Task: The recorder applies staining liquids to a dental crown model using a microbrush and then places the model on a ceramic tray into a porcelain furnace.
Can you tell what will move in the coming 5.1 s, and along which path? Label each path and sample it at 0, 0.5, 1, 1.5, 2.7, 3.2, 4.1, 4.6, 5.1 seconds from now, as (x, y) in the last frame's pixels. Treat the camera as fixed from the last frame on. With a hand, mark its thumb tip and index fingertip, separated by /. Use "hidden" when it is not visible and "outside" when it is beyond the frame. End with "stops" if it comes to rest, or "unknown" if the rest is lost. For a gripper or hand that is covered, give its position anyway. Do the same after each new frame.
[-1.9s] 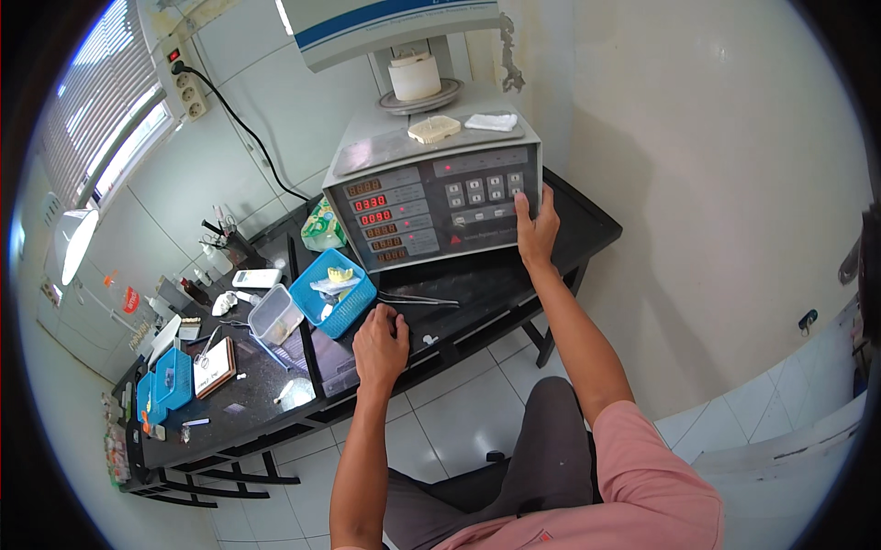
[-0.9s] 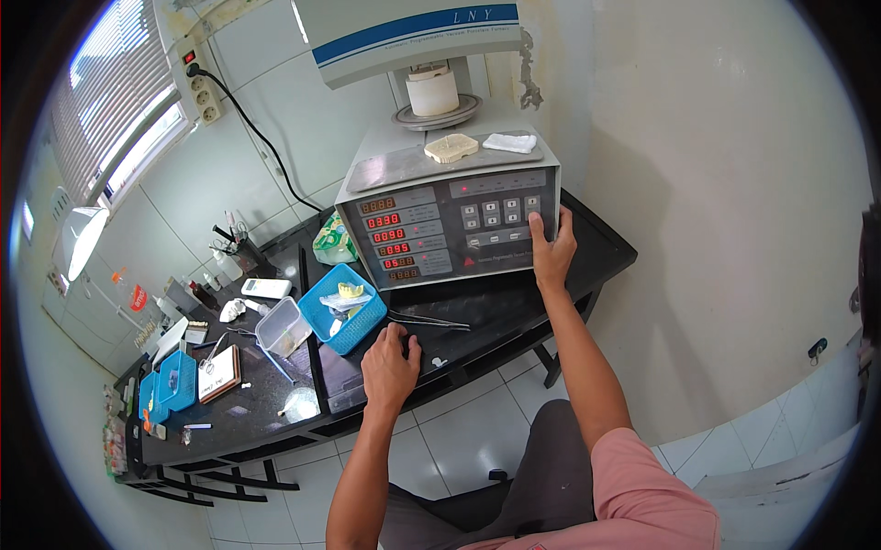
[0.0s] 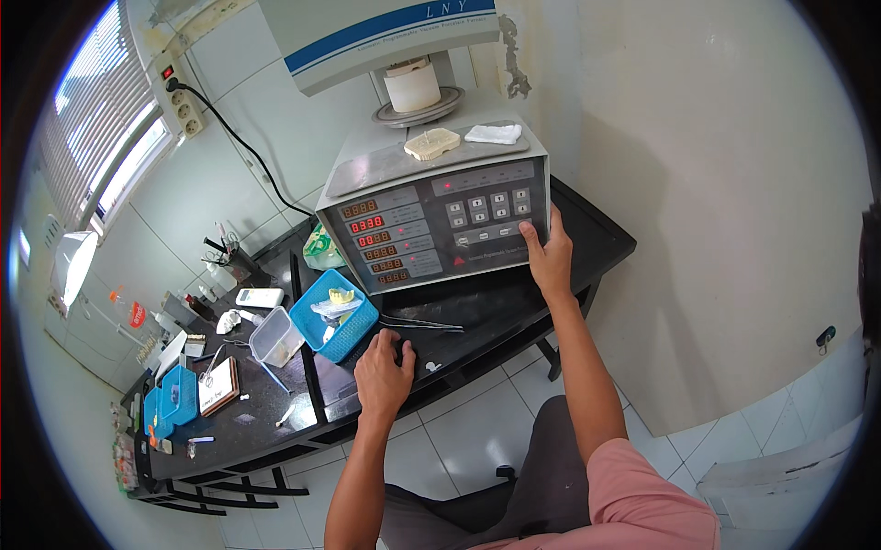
left hand: (406, 345)/(396, 342) (396, 352)/(391, 350) (384, 356)/(382, 352) (386, 355)/(384, 351) (390, 354)/(386, 351) (391, 355)/(386, 351) (392, 353)/(388, 350) (399, 351)/(392, 349) (394, 344)/(388, 347)
right hand: (522, 220)/(542, 196) (504, 233)/(532, 188) (500, 234)/(518, 191) (506, 236)/(512, 199) (524, 233)/(547, 198) (524, 233)/(546, 199) (524, 228)/(546, 197) (543, 242)/(566, 224) (536, 422)/(545, 400)

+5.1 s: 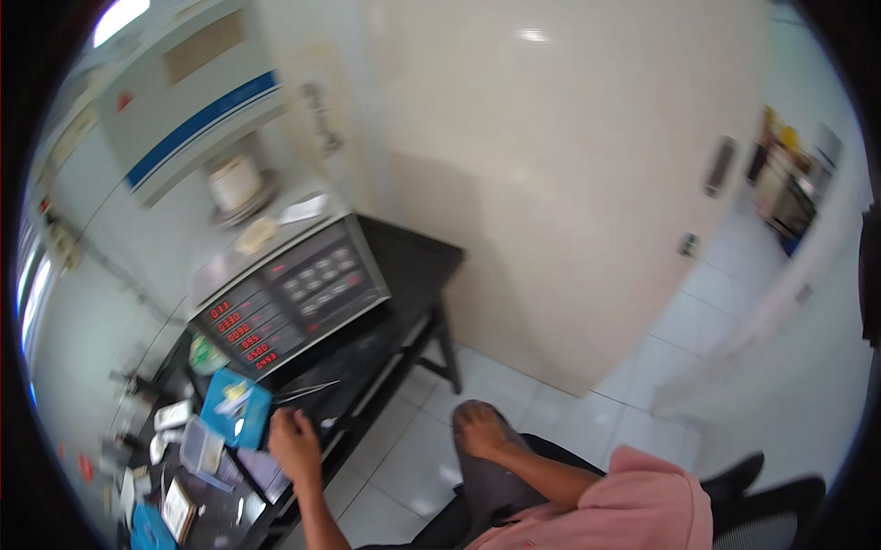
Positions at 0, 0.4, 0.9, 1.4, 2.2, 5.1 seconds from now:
left hand: (299, 412)/(296, 416) (304, 406)/(301, 409) (292, 404)/(291, 396) (286, 416)/(284, 406) (334, 449)/(309, 424) unknown
right hand: (460, 433)/(459, 411) (466, 449)/(462, 422) (461, 458)/(455, 433) (456, 461)/(448, 436) outside unknown

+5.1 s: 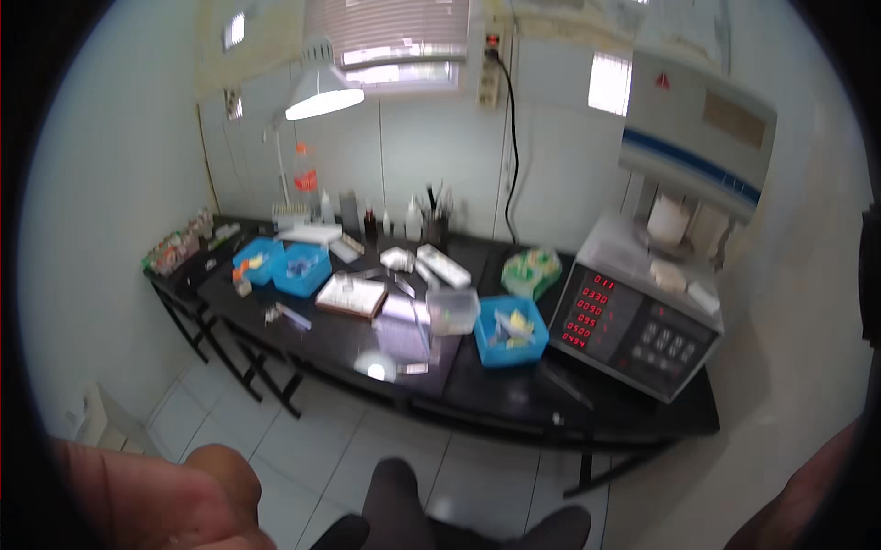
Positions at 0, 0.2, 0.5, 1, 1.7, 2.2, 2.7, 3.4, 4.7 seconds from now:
blue plastic basket with dental models and paper: (511, 331) (511, 331) (511, 331) (511, 331) (511, 331) (511, 331) (511, 331) (511, 331) (543, 350)

